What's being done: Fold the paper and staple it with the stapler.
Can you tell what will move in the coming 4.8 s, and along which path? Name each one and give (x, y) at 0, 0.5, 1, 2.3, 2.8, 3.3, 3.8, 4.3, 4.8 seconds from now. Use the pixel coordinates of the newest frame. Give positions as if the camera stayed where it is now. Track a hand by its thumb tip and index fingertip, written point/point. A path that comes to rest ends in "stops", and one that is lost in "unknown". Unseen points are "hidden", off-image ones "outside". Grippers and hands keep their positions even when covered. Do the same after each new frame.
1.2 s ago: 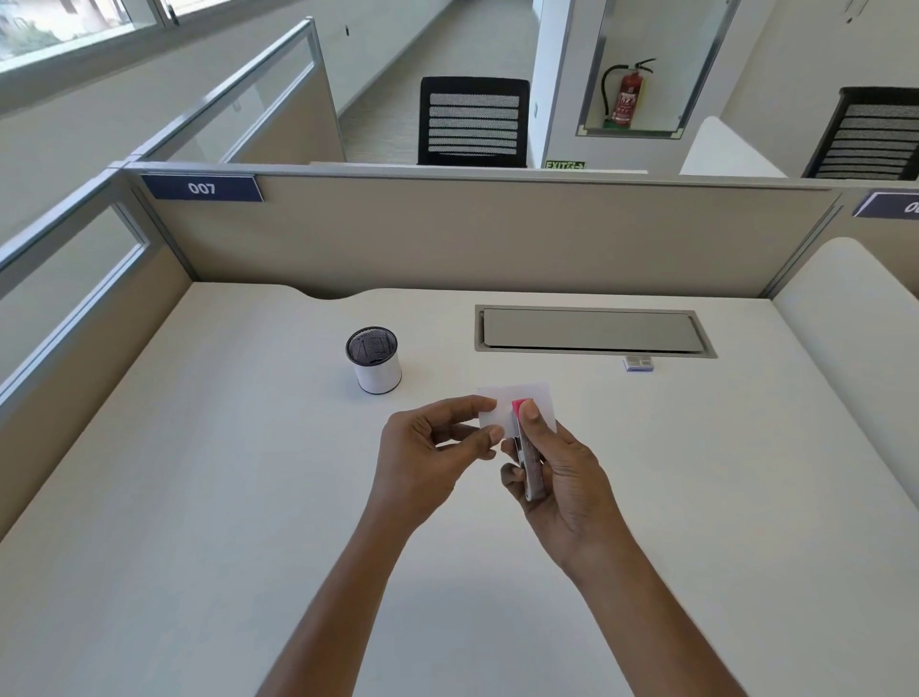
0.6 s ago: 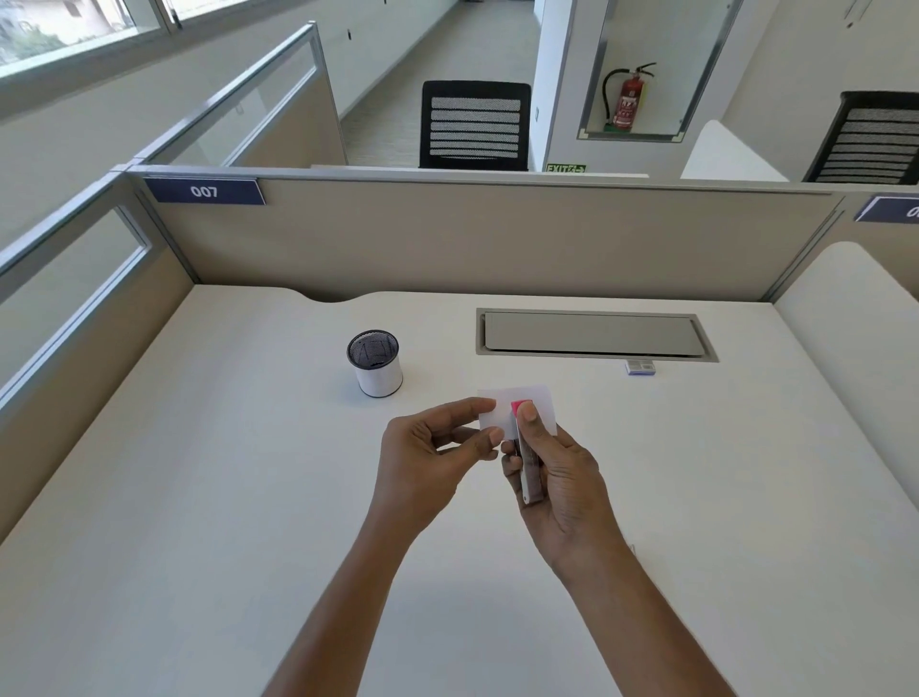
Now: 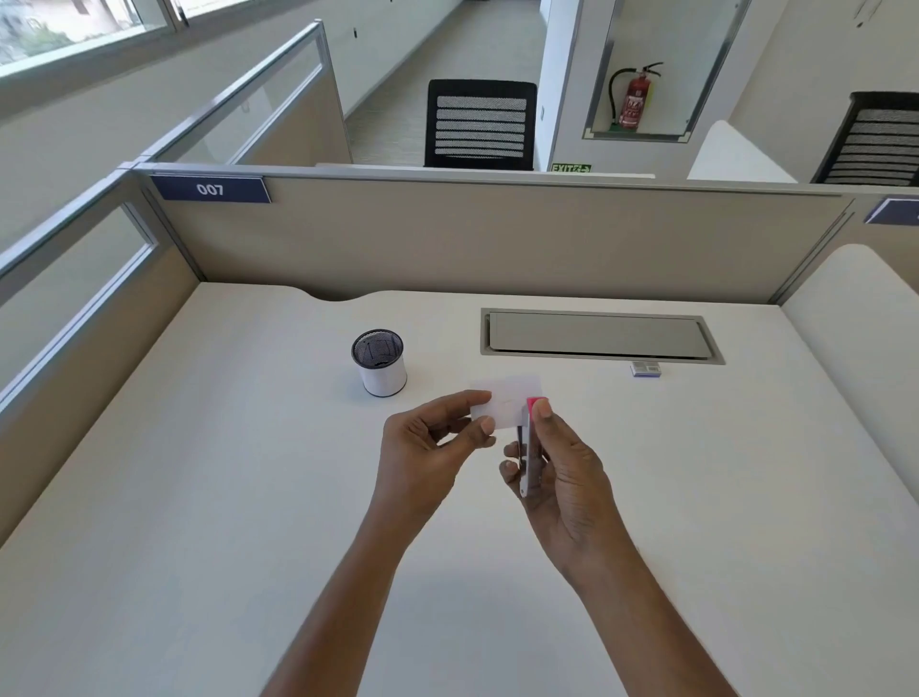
small folded white paper: (505, 402) (492, 404) (490, 409) (530, 394) (535, 357) (539, 368) (535, 371) (543, 371) (554, 373)
metal stapler with pink tips: (530, 446) (525, 497) (508, 534) (503, 546) stops
left hand: (487, 423)/(486, 396) (484, 413)/(473, 393) (486, 413)/(458, 376) (521, 397)/(470, 352) (539, 379)/(545, 355) (511, 374)/(526, 359) (537, 372)/(539, 373) (526, 371)/(544, 378) (499, 373)/(486, 349)
right hand: (529, 408)/(509, 407) (515, 475)/(522, 475) (502, 515)/(513, 534) (535, 407)/(525, 424) (542, 387)/(550, 368) (558, 369)/(554, 366) (560, 375)/(547, 377) (564, 374)/(553, 385) (574, 376)/(564, 389)

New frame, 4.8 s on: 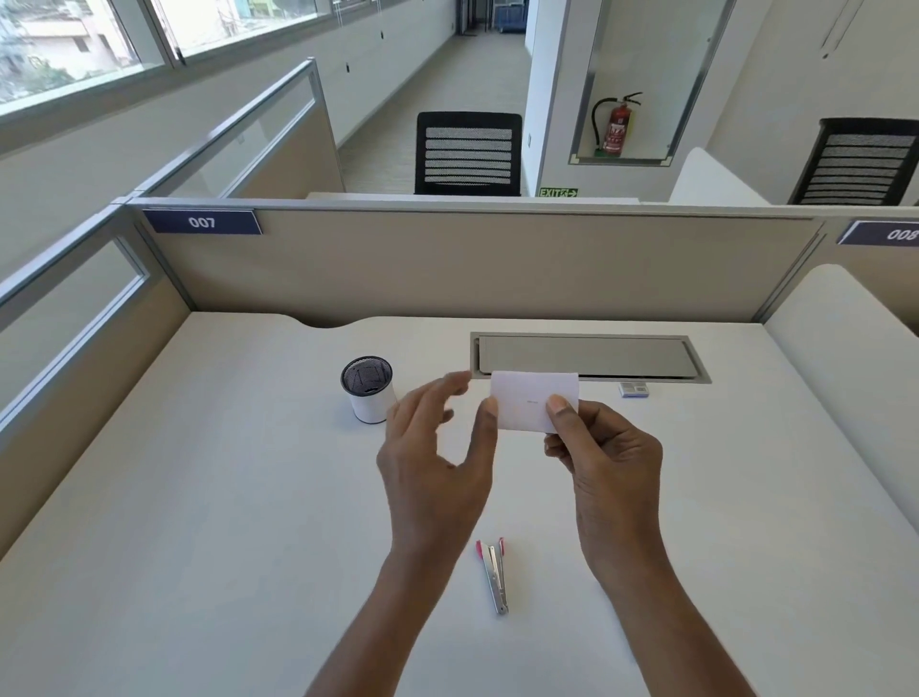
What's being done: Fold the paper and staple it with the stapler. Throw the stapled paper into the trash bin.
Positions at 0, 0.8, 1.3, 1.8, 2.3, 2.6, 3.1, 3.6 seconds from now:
small folded white paper: (534, 401) (515, 395) (509, 407) (488, 377) (428, 343) (389, 340) (365, 367) hidden
left hand: (480, 402)/(467, 379) (508, 415)/(514, 406) (485, 413)/(499, 412) (421, 397)/(440, 407) (422, 440)/(404, 423) stops
right hand: (554, 404)/(544, 417) (536, 406)/(544, 380) (521, 412)/(526, 391) (501, 381)/(503, 369) (442, 336)/(436, 337) (398, 330)/(395, 332) (374, 357)/(376, 370) (374, 371)/(373, 377)

